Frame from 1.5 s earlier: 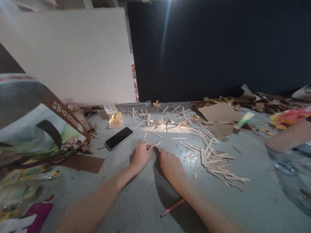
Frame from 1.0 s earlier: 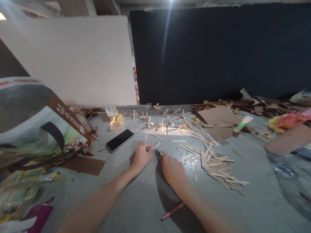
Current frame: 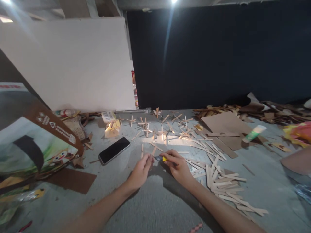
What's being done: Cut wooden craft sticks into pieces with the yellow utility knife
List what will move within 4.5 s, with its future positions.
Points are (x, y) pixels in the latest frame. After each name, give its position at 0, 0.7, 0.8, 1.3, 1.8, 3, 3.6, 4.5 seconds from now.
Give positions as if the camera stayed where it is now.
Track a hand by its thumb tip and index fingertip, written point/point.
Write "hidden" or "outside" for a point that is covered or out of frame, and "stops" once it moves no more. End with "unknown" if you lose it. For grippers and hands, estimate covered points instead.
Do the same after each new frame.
left hand: (152, 157)/(152, 164) (154, 159)/(155, 168) (154, 160)/(155, 169) (155, 159)/(155, 168) (153, 159)/(155, 167) (155, 161)/(155, 170) (155, 162)/(156, 171) (152, 157)/(152, 167)
right hand: (166, 160)/(158, 156) (165, 161)/(158, 158) (165, 162)/(157, 159) (165, 162)/(157, 159) (165, 161)/(157, 159) (165, 161)/(157, 159) (166, 161)/(156, 159) (170, 155)/(164, 150)

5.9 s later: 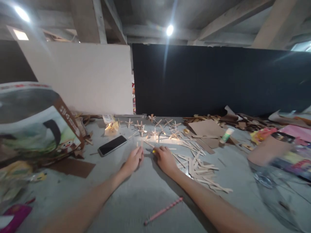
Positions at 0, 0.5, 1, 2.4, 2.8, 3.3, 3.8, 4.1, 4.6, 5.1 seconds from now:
yellow utility knife: (154, 151) (164, 158) (167, 159) (168, 162) (168, 162) (169, 163) (168, 164) stops
wooden craft stick: (142, 146) (150, 153) (148, 153) (159, 155) (160, 156) (161, 156) (162, 157) (163, 159) stops
left hand: (145, 146)/(144, 155) (153, 153)/(151, 163) (152, 154)/(151, 161) (159, 159)/(159, 165) (161, 160)/(160, 164) (161, 161)/(161, 166) (162, 162)/(161, 167) (163, 165)/(162, 170) stops
right hand: (158, 153)/(153, 150) (167, 159)/(162, 156) (168, 161)/(163, 158) (170, 164)/(162, 156) (170, 165)/(162, 157) (170, 165)/(162, 156) (171, 165)/(162, 158) (171, 165)/(162, 160) stops

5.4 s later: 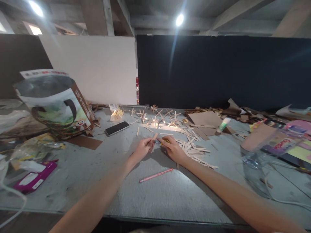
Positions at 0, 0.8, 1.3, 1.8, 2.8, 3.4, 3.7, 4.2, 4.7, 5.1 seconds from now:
wooden craft stick: (155, 138) (155, 136) (154, 136) (152, 136) (151, 137) (148, 135) (148, 135) (151, 135) (153, 136) (153, 136)
left hand: (155, 140)/(153, 148) (155, 139)/(153, 146) (155, 139)/(154, 145) (154, 142)/(154, 139) (153, 137)/(150, 140) (151, 136)/(148, 140) (151, 136)/(148, 139) (154, 138)/(151, 139) stops

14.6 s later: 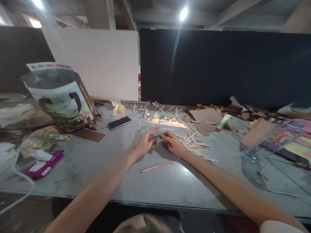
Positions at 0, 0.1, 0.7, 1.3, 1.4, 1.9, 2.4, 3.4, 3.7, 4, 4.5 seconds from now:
left hand: (157, 139)/(159, 127) (157, 139)/(159, 127) (157, 138)/(158, 126) (157, 138)/(158, 126) (157, 139)/(158, 126) (157, 139)/(159, 127) (155, 145)/(163, 130) (158, 139)/(156, 128) stops

